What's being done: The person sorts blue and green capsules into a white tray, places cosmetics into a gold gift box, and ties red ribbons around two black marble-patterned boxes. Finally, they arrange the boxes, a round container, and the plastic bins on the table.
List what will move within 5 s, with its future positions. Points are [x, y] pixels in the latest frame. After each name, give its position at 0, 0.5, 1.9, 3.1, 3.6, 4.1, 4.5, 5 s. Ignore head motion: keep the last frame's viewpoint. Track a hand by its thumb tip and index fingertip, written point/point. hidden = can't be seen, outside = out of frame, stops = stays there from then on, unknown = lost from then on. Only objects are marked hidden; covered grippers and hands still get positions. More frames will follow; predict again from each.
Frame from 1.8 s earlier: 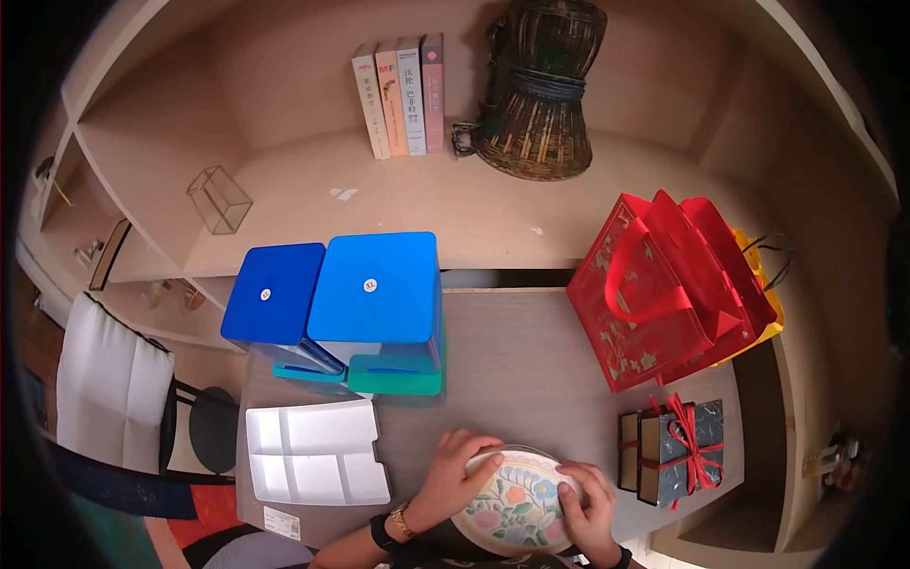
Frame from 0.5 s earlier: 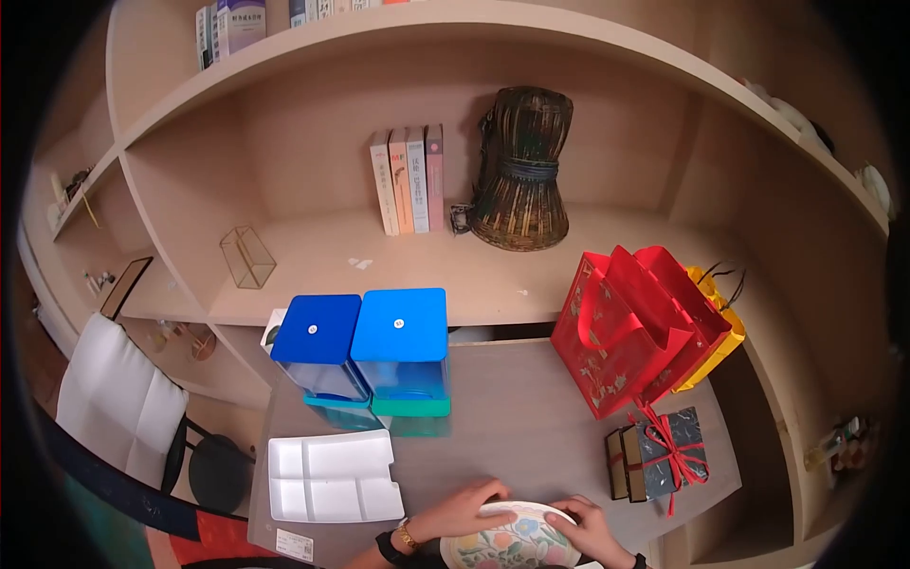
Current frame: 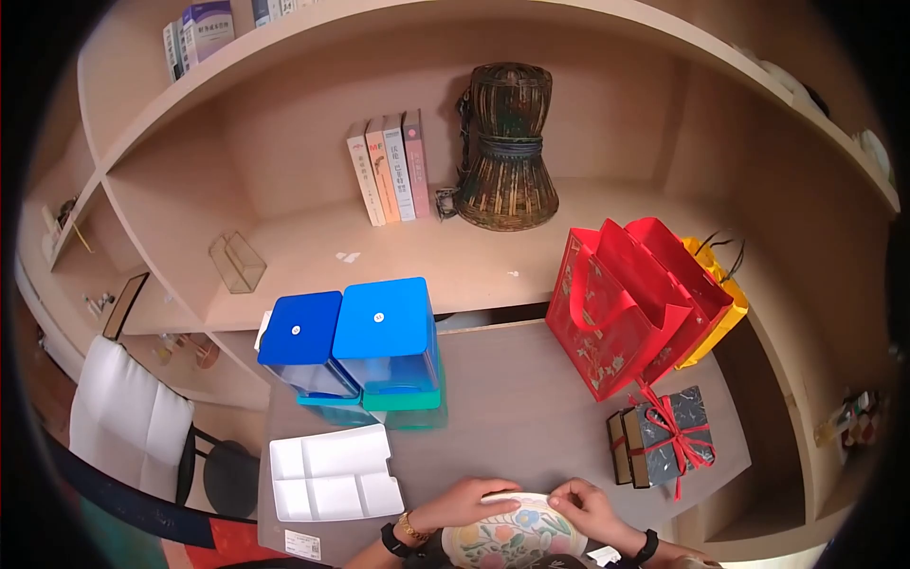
round floral container: [515, 533] [512, 514] [575, 442] stops
white compartment tray: [334, 474] [334, 474] [351, 475] [432, 481] [435, 479] stops
bin with dark blue lid: [309, 343] [309, 343] [309, 343] [309, 343] [329, 347] [402, 339] [410, 340] [410, 340]
bin with light blue lid: [387, 334] [387, 334] [387, 334] [387, 334] [411, 335] [494, 325] [502, 325] [502, 325]
bin with teal lid: [336, 408] [336, 408] [336, 408] [336, 408] [359, 411] [421, 407] stops
bin with green lid: [408, 407] [408, 407] [408, 407] [408, 407] [428, 407] [498, 400] stops
left hand: [516, 509]/[518, 497] [477, 505]/[477, 488] [436, 527]/[414, 502] [260, 394]/[285, 378] [317, 370]/[336, 365] [382, 364]/[406, 367] [359, 395]/[377, 394] [344, 408]/[357, 403]
right hand: [550, 506]/[553, 504] [548, 496]/[549, 485] [607, 474]/[602, 454] [500, 505]/[503, 456] [520, 505]/[515, 462] [525, 545]/[524, 495] [716, 362]/[734, 331] [654, 288]/[674, 271]

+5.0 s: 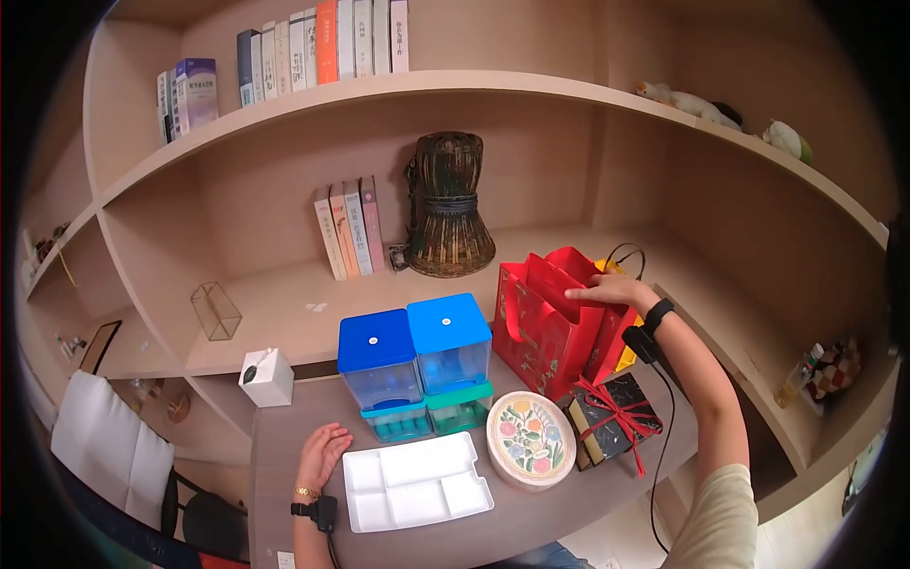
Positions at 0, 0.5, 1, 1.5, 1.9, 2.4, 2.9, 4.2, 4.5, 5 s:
bin with dark blue lid: [380, 360] [380, 360] [380, 360] [380, 360] [380, 360] [380, 360] [379, 357] [343, 408] [360, 399] [376, 389]
bin with light blue lid: [451, 340] [451, 340] [451, 340] [451, 340] [451, 340] [451, 340] [447, 337] [514, 355] [526, 355] [544, 348]
bunch of red and yellow gift bags: [564, 320] [563, 320] [577, 292] [549, 237] [540, 251] [548, 252] stops
left hand: [326, 429]/[336, 426] [330, 430]/[339, 427] [333, 431]/[340, 428] [332, 432]/[340, 427] [333, 430]/[341, 427] [348, 440]/[340, 416] [376, 395]/[345, 317] [346, 437]/[315, 380] [362, 430]/[332, 371] [371, 424]/[338, 366]
right hand: [571, 297]/[591, 285] [590, 297]/[601, 298] [622, 253]/[619, 251] [575, 198]/[578, 194] [541, 216]/[560, 212] [549, 328]/[540, 277] [476, 365]/[441, 299] [538, 377]/[506, 327] [542, 375]/[520, 327] [549, 383]/[541, 337]

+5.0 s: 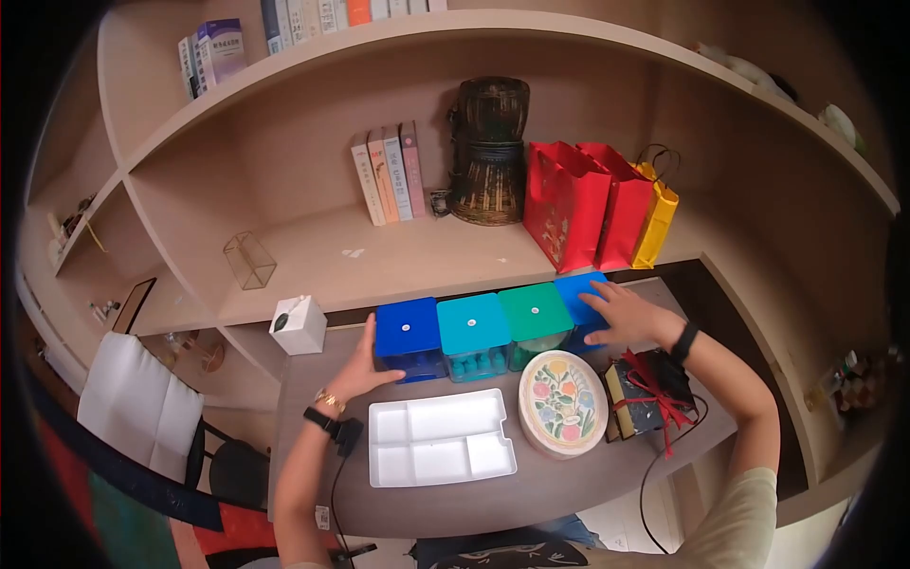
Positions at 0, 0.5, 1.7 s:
white compartment tray: [441, 438] [447, 437] [462, 432]
left hand: [401, 375]/[370, 314] [406, 455]/[386, 429] [425, 457]/[403, 429]
right hand: [588, 345]/[584, 295] [627, 424]/[646, 396] [636, 415]/[684, 384]

